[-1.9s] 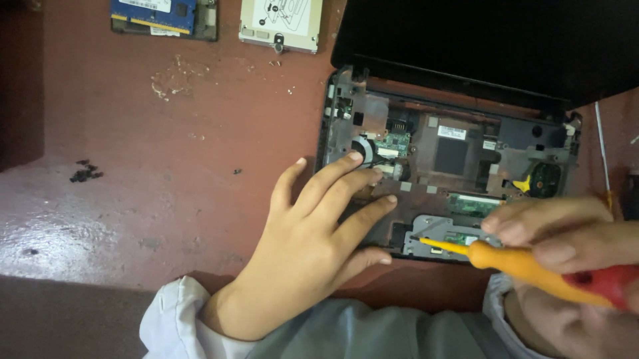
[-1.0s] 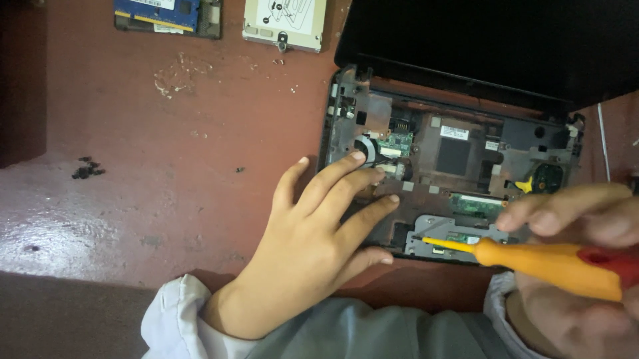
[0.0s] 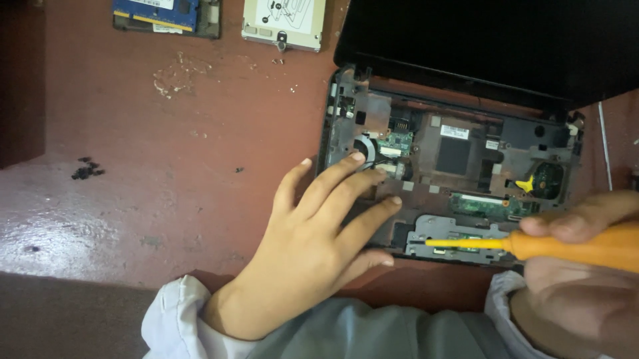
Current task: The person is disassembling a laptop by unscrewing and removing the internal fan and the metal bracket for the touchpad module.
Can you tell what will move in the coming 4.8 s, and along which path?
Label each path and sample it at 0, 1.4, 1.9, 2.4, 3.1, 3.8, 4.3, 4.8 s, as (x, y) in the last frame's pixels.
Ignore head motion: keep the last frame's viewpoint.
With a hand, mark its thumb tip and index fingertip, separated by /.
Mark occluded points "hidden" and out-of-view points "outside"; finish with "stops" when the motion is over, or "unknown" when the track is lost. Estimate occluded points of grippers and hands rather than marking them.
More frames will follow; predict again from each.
yellow screwdriver with red cap: (549, 246) (554, 241) (585, 253) (602, 259) outside (602, 305) (617, 297) (627, 272)
left hand: (399, 255)/(391, 204) (235, 172)/(235, 166) (235, 173)/(225, 159) (339, 221)/(321, 180) (425, 247)/(417, 200) (426, 245)/(416, 199) (427, 248)/(417, 202) (424, 255)/(414, 207)
right hand: outside/(615, 234) outside/(626, 225) unknown

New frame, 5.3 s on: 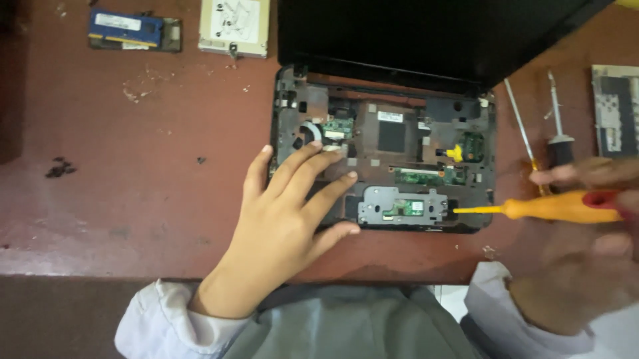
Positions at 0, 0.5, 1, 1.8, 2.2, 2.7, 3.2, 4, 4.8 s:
yellow screwdriver with red cap: (544, 207) (541, 211) (536, 219) (543, 216) (540, 218) (543, 213) (543, 221) (538, 217) (538, 226)
right hand: (605, 247)/(590, 197) (578, 230)/(608, 210) (573, 237)/(596, 218) (585, 233)/(612, 220) (598, 239)/(599, 212) (614, 228)/(591, 203) (618, 239)/(601, 225) (601, 234)/(583, 204) (573, 252)/(589, 218)

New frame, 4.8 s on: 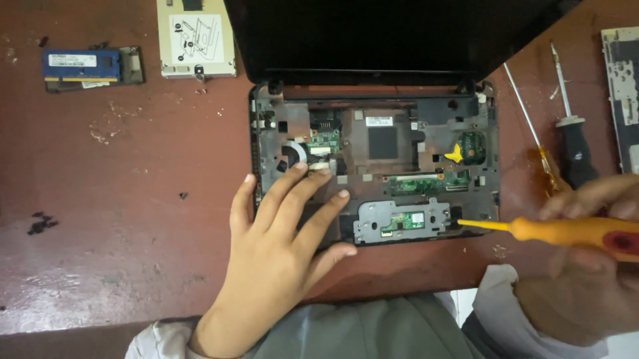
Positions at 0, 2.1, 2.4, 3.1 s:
yellow screwdriver with red cap: (549, 231) (541, 207) (542, 211) (532, 214)
silver metal touchpad bracket: (402, 220) (402, 220) (402, 220) (406, 239)
left hand: (356, 243)/(341, 198) (234, 222)/(205, 183) (354, 268)/(338, 223) (358, 258)/(343, 228)
right hand: (589, 262)/(606, 219) (557, 195)/(564, 199) (612, 211)/(598, 196) (592, 210)/(609, 205)

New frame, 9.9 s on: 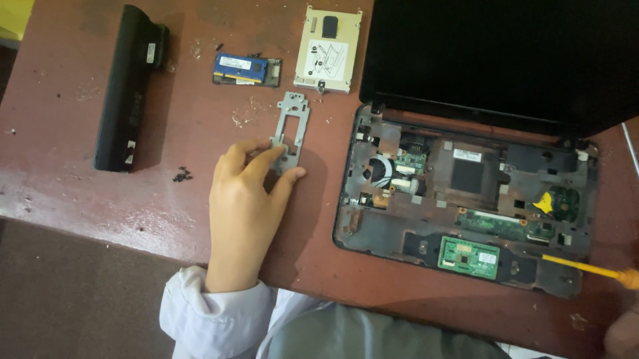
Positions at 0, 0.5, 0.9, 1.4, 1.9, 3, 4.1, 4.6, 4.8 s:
yellow screwdriver with red cap: hidden outside outside outside outside outside (588, 255) (413, 142) (397, 141)
silver metal touchpad bracket: (290, 132) (283, 143) stops
dark laptop palmrest frame: (464, 202) (464, 202) (464, 202) (441, 208) outside outside outside hidden hidden
left hand: (298, 169)/(279, 148) (376, 278)/(347, 188) (376, 278)/(359, 200) (366, 269)/(351, 195) (386, 267)/(359, 187) (374, 270)/(370, 203) (394, 291)/(360, 193) (390, 284)/(375, 200) (385, 271)/(375, 200)

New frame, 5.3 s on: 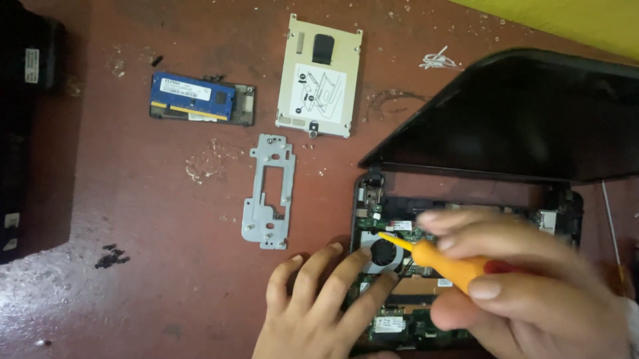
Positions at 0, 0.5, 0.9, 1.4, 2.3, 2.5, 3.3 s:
yellow screwdriver with red cap: (447, 263) (437, 282) (444, 270) (444, 280) (444, 266) (441, 260) (451, 263)
left hand: (411, 352)/(393, 270) outside/(389, 273) outside/(391, 282) outside/(388, 284) outside/(385, 268) stops
right hand: (456, 306)/(462, 263) (451, 341)/(441, 340) (447, 310)/(453, 312) (441, 338)/(444, 323) (474, 301)/(494, 258) (467, 320)/(467, 265) (445, 319)/(482, 305)

